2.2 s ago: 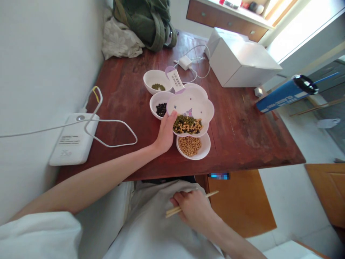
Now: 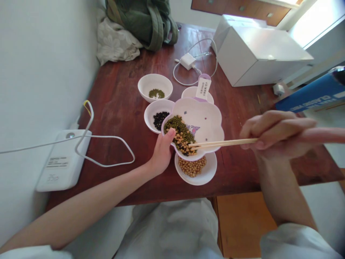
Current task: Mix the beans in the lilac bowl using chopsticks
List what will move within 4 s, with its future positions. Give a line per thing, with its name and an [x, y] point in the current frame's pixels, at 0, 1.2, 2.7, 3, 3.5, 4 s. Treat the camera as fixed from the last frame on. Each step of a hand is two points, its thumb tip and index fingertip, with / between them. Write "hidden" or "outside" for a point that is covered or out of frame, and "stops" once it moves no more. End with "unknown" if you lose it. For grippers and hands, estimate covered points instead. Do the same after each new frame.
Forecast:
pair of wooden chopsticks: [259, 141] [253, 141] [247, 139] [248, 135] [246, 136] [242, 137]
left hand: [169, 127]/[181, 124] [176, 129]/[181, 121] stops
right hand: outside/[264, 150] [280, 140]/[242, 147] [272, 136]/[239, 144] [262, 122]/[240, 139] [257, 123]/[238, 140] [258, 121]/[237, 140]

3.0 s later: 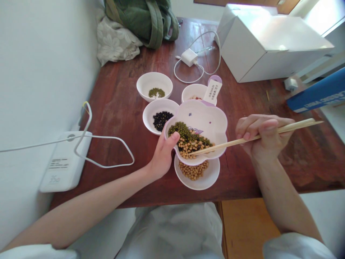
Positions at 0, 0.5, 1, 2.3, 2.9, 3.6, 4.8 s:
pair of wooden chopsticks: [255, 137] [253, 138] [248, 139] [253, 139] stops
right hand: [272, 122]/[246, 141] [266, 124]/[243, 142] [268, 121]/[242, 142] [271, 124]/[245, 144] [273, 121]/[248, 141] stops

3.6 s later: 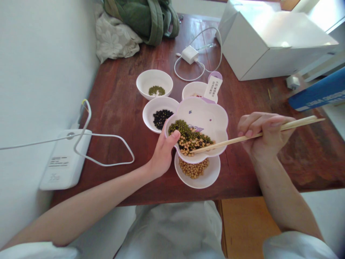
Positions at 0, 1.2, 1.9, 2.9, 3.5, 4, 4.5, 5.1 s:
pair of wooden chopsticks: [257, 135] [255, 136] [249, 134] [247, 132] [248, 133] [248, 134] [241, 134] [254, 134]
right hand: [277, 118]/[249, 139] [277, 121]/[246, 140] [258, 116]/[240, 136] [265, 108]/[246, 133] [262, 110]/[244, 135] [259, 116]/[241, 136] [260, 112]/[240, 136] [267, 115]/[245, 138]

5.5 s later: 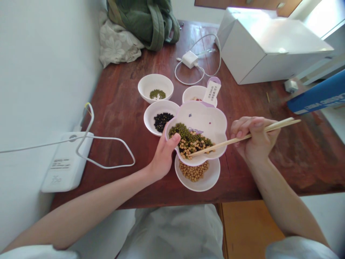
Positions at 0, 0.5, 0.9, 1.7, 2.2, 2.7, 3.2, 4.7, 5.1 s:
pair of wooden chopsticks: [244, 137] [232, 140] [241, 137] [239, 141] [237, 141] [241, 140] [242, 142] stops
right hand: [256, 119]/[239, 139] [252, 116]/[236, 138] [260, 118]/[241, 138] [261, 122]/[239, 143] [256, 120]/[238, 140] [262, 121]/[241, 140] [263, 124]/[240, 143] [266, 136]/[235, 144] [265, 136]/[235, 145]

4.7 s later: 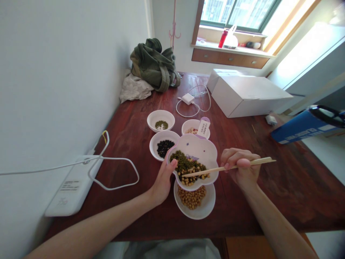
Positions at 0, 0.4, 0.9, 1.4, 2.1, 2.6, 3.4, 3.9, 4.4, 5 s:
right hand: [244, 164]/[226, 170] [244, 164]/[226, 171] [245, 165]/[227, 173] [243, 159]/[228, 170] [246, 157]/[231, 168] [247, 160]/[231, 170] [250, 155]/[233, 169] [241, 158]/[225, 169] [237, 154]/[226, 167] [234, 156]/[227, 170]

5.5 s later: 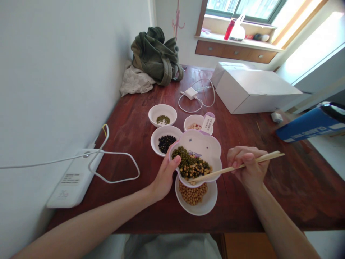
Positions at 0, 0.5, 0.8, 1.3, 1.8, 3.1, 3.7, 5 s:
pair of wooden chopsticks: [237, 167] [236, 164] [235, 167] [236, 167] [239, 166] [238, 168] [239, 167] [256, 168]
right hand: [246, 155]/[234, 170] [249, 150]/[236, 165] [243, 156]/[232, 169] [244, 158]/[232, 169] [251, 157]/[237, 169] [250, 160]/[236, 170] [252, 156]/[237, 169] [247, 160]/[242, 174]

